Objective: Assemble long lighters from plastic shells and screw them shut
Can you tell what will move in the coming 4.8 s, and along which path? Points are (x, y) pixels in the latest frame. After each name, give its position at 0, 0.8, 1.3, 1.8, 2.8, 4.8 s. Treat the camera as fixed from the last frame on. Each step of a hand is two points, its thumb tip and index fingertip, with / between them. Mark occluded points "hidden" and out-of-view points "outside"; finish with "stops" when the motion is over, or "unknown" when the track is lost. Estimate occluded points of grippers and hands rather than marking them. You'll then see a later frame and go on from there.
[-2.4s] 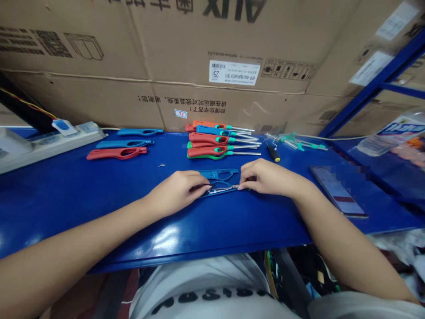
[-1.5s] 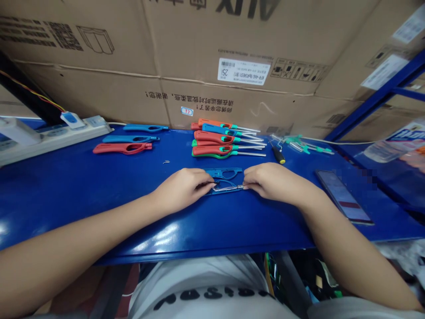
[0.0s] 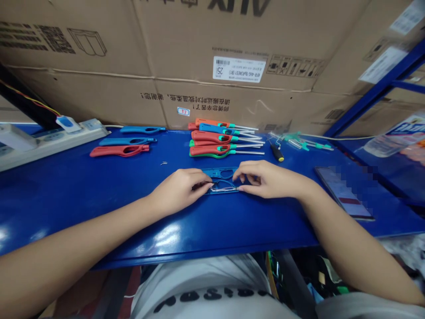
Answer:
metal nozzle tube with green collar: (238, 189) hidden hidden hidden hidden (262, 187)
left hand: (211, 186)/(214, 186) (211, 184)/(216, 185) (213, 185)/(217, 186) (210, 195)/(214, 184) stops
right hand: (240, 190)/(234, 184) (241, 196)/(236, 195) (240, 196)/(234, 195) (233, 201)/(236, 196) (237, 193)/(238, 193) unknown

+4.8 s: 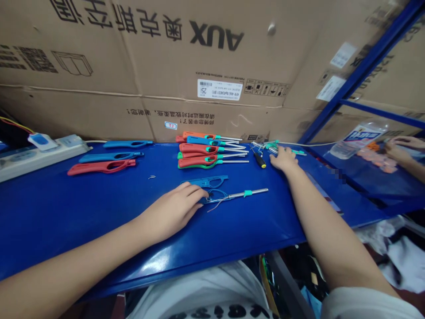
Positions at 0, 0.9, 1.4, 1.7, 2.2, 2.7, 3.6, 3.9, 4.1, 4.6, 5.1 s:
blue lighter shell base half: (212, 197) (213, 197) (213, 196) (214, 196) (214, 196) (214, 197) (211, 198) (207, 200) (205, 201) stops
green plastic trigger: hidden hidden hidden hidden hidden (248, 183) (218, 195) (211, 195) (209, 197) (205, 198) (204, 198)

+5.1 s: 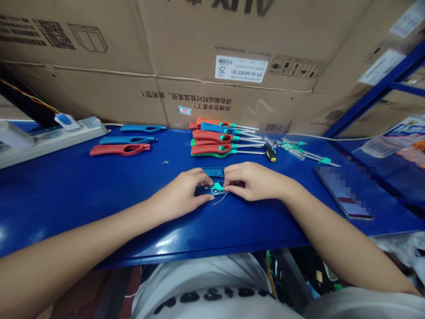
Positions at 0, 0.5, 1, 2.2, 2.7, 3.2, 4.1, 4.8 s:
small clear gas tank with valve: hidden hidden hidden hidden (220, 164) (208, 168) (208, 173) (210, 175)
left hand: (213, 197)/(214, 187) (212, 195)/(217, 185) (214, 195)/(220, 188) (208, 193)/(216, 188) (220, 178)/(222, 175) (216, 169)/(211, 179) (211, 170)/(211, 173) (211, 175)/(208, 182)

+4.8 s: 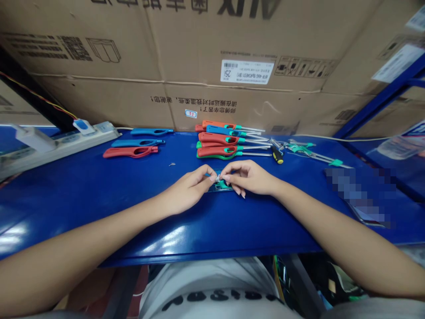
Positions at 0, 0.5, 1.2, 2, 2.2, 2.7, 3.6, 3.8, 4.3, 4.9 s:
left hand: (216, 177)/(214, 184) (217, 177)/(214, 184) (218, 180)/(214, 186) (221, 177)/(211, 191) (221, 178)/(210, 193) (222, 177)/(214, 191) (221, 175)/(216, 187) (220, 175)/(216, 186) (219, 174)/(213, 190) (212, 184)/(210, 185)
right hand: (221, 179)/(220, 180) (222, 180)/(222, 180) (220, 182)/(225, 183) (221, 173)/(227, 178) (220, 175)/(226, 178) (220, 175)/(226, 178) (221, 173)/(221, 175) (222, 172)/(222, 174) (220, 173)/(225, 177) (223, 164)/(226, 171)

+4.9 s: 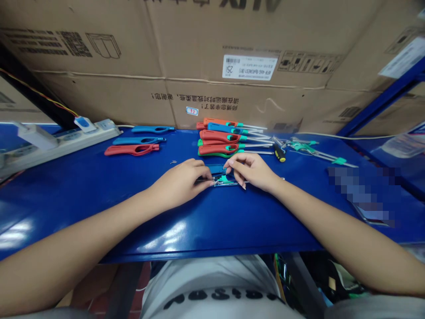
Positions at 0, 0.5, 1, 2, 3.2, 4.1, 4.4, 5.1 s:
left hand: (214, 182)/(211, 183) (209, 185)/(210, 183) (208, 183)/(212, 183) (205, 183)/(207, 183) (204, 185)/(207, 183) (216, 190)/(225, 187) stops
right hand: (225, 161)/(227, 169) (224, 163)/(226, 169) (224, 165)/(224, 170) (224, 190)/(214, 188) (231, 185)/(231, 186) (235, 184)/(227, 184) (235, 184)/(225, 185) (236, 184)/(227, 182)

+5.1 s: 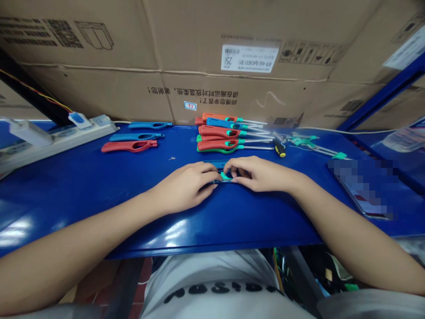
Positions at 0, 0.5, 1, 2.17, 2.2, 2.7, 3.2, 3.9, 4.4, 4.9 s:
blue lighter shell cover half: (218, 164) (218, 164) (218, 164) (216, 165) (217, 165) (221, 159) (222, 170) (222, 178) (222, 179) (220, 174)
left hand: (216, 186)/(223, 183) (217, 186)/(225, 182) (216, 185)/(223, 182) (204, 183)/(206, 180) (204, 183)/(206, 181) (211, 175)/(214, 170) (210, 176)/(217, 164) (212, 184)/(215, 177) (212, 186)/(215, 178) (215, 180)/(213, 175)
right hand: (236, 179)/(226, 177) (234, 179)/(228, 181) (236, 178)/(229, 179) (241, 165)/(235, 168) (242, 166)/(235, 167) (243, 165)/(242, 165) (235, 165)/(231, 164) (234, 186)/(228, 175) (232, 186)/(228, 177) (230, 180)/(228, 178)

